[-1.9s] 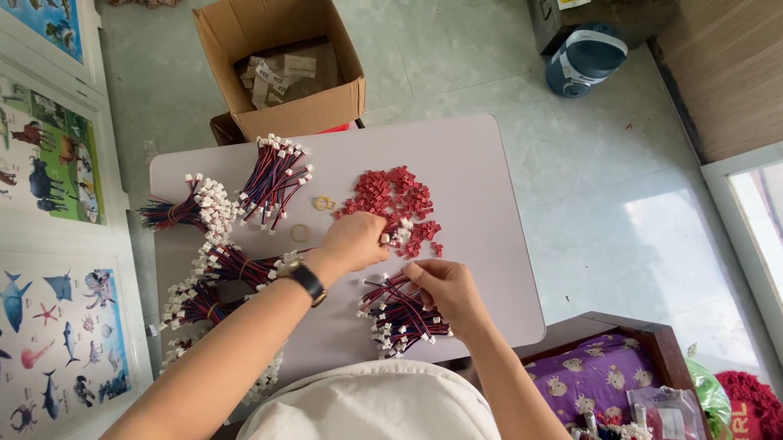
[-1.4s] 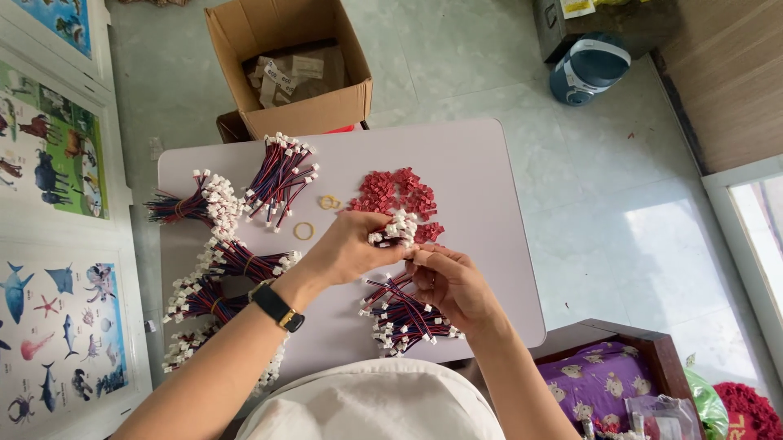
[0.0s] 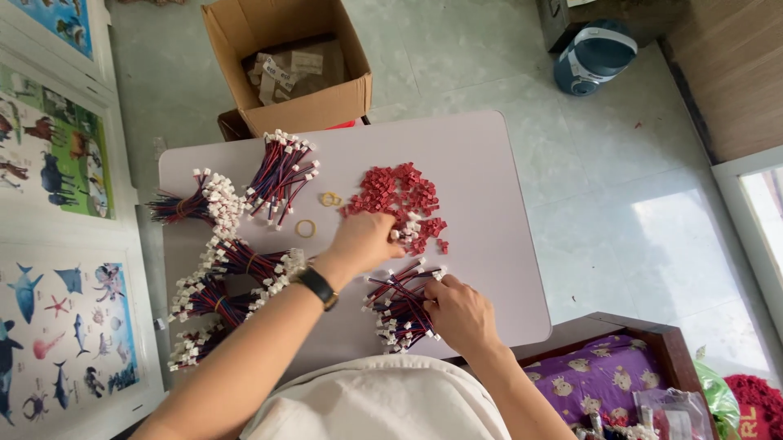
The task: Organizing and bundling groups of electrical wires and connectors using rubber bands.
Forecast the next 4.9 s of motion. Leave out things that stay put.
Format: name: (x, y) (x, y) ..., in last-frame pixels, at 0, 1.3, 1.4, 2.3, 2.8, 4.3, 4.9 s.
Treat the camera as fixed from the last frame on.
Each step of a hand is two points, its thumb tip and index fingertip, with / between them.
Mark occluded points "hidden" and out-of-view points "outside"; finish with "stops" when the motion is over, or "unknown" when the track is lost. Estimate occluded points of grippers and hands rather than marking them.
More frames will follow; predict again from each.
bunch of wires with white connectors: (405, 230) (412, 239) (411, 238) (385, 221) (419, 249) (411, 242) (395, 236)
left hand: (401, 252)/(383, 242) (417, 264)/(404, 264) (415, 262)/(400, 264) (394, 239)/(393, 243) (402, 243)/(399, 248) (423, 249)/(429, 228) (413, 251)/(417, 236)
right hand: (429, 303)/(432, 300) (433, 253)/(438, 234) (429, 257)/(422, 263) (441, 332)/(442, 328) (436, 332)/(441, 320) (435, 242)/(424, 245) (424, 246)/(419, 250)

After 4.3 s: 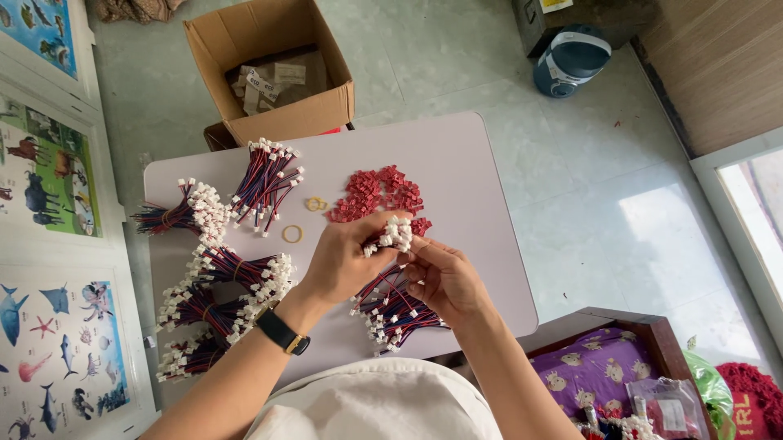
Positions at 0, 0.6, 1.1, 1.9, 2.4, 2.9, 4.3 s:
bunch of wires with white connectors: (390, 237) (372, 229) (371, 228) (379, 231) (355, 221) (365, 232) (274, 157)
left hand: (402, 243)/(407, 223) (392, 246)/(396, 231) (390, 254)/(362, 253) (395, 246)/(380, 256) (392, 251)/(368, 249) (374, 250)/(362, 255) (300, 178)/(253, 131)
right hand: (416, 238)/(406, 242) (406, 243)/(401, 247) (402, 241)/(401, 240) (407, 238)/(399, 246) (391, 243)/(386, 249) (398, 238)/(391, 241) (403, 300)/(402, 298)

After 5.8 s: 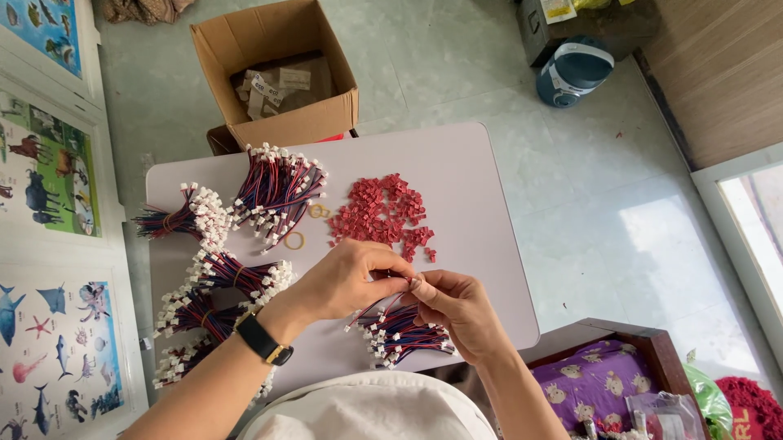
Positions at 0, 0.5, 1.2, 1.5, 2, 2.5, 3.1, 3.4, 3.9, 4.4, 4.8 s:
small bunch of wires with white connectors: (391, 276) (389, 263) (358, 246) (381, 251) (387, 244) (391, 251) (392, 260) (400, 262) (395, 269) (411, 251) (414, 222)
left hand: (402, 288)/(411, 280) (411, 272)/(413, 268) (351, 249)/(349, 254) (376, 258)/(377, 257) (402, 255)/(403, 259) (404, 266)/(410, 261) (405, 261)/(407, 260) (399, 278)/(396, 269) (389, 279)/(385, 273) (409, 254)/(420, 247) (423, 235)/(426, 227)
right hand: (420, 285)/(409, 285) (417, 262)/(413, 273) (411, 282)/(408, 275) (403, 275)/(401, 272) (407, 258)/(403, 261) (420, 255)/(420, 252) (413, 254)/(410, 266) (404, 290)/(405, 285) (415, 291)/(415, 286) (425, 247)/(420, 248) (440, 237)/(430, 226)

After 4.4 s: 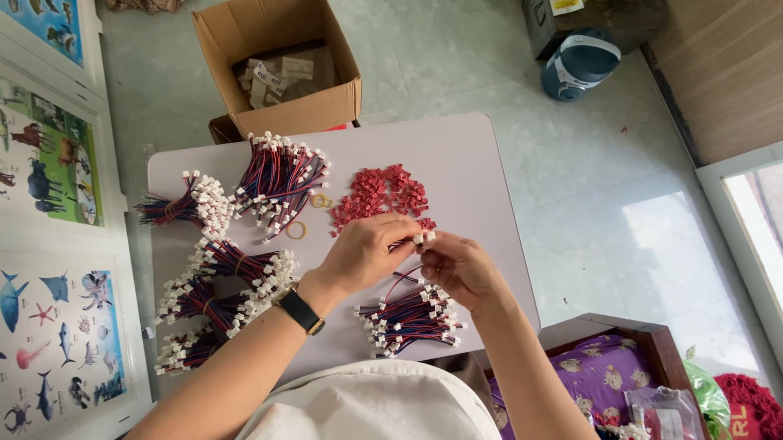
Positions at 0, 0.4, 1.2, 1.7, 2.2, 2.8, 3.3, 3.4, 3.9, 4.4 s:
small bunch of wires with white connectors: (414, 240) (416, 210) (412, 232) (402, 224) (370, 233) (396, 228) (394, 229) (394, 230) (383, 219) (377, 220)
left hand: (411, 242)/(422, 236) (426, 223)/(429, 215) (424, 241)/(432, 229) (407, 235)/(413, 222) (358, 243)/(355, 242) (399, 241)/(397, 241) (397, 239)/(397, 238) (401, 244)/(402, 242) (381, 233)/(384, 224) (377, 234)/(373, 226)
right hand: (427, 237)/(422, 238) (442, 226)/(433, 215) (438, 232)/(428, 238) (420, 225)/(414, 234) (429, 269)/(423, 267) (405, 246)/(417, 223) (412, 239)/(408, 245) (416, 237)/(410, 242) (407, 253)/(411, 257) (421, 285)/(421, 280)

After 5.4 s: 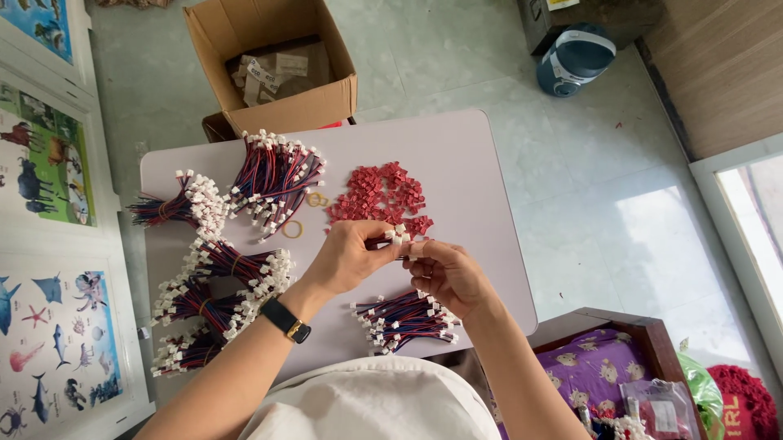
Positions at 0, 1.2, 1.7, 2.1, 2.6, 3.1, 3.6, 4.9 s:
small bunch of wires with white connectors: (390, 237) (361, 227) (374, 233) (396, 237) (396, 242) (401, 246) (379, 239) (405, 251)
single red and blue wire: hidden hidden (390, 280) (398, 266) (415, 253) (422, 248) hidden hidden
left hand: (401, 251)/(397, 252) (368, 242)/(363, 237) (381, 250)/(367, 255) (410, 254)/(405, 257) (407, 256)/(408, 258) (415, 253)/(418, 249) (374, 252)/(371, 243) (419, 265)/(407, 266)
right hand: (414, 249)/(408, 251) (416, 304)/(414, 286) (421, 275)/(417, 273) (414, 249)/(410, 249) (419, 251)/(413, 255) (424, 244)/(417, 248) (419, 286)/(420, 283) (424, 260)/(418, 262)

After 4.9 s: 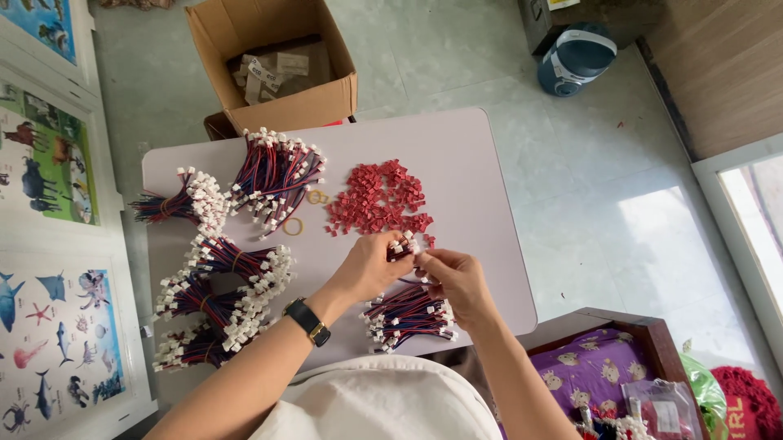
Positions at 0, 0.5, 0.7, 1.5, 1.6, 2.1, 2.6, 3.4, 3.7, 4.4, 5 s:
small bunch of wires with white connectors: (403, 246) (400, 243) (399, 246) (409, 232) (388, 215) (403, 241) (393, 232) (404, 244) (400, 242) (408, 241) (398, 240)
single red and blue wire: hidden (403, 277) (403, 277) (403, 277) (403, 277) (403, 279) (401, 268) (421, 250) (420, 251) (426, 242) hidden
left hand: (416, 260)/(405, 261) (416, 256)/(406, 261) (411, 253)/(406, 256) (414, 248)/(419, 238) (392, 229)/(394, 229) (396, 250)/(396, 247) (393, 241)/(390, 236) (412, 254)/(416, 246) (414, 251)/(412, 244) (418, 251)/(420, 238) (387, 249)/(389, 243)
right hand: (421, 255)/(416, 257) (434, 247)/(432, 236) (427, 248)/(421, 259) (433, 244)/(429, 256) (434, 279)/(436, 274) (432, 287)/(431, 281) (427, 274)/(425, 270) (436, 234)/(428, 244) (426, 244)/(420, 250) (427, 236)/(422, 243) (418, 279)/(416, 274)

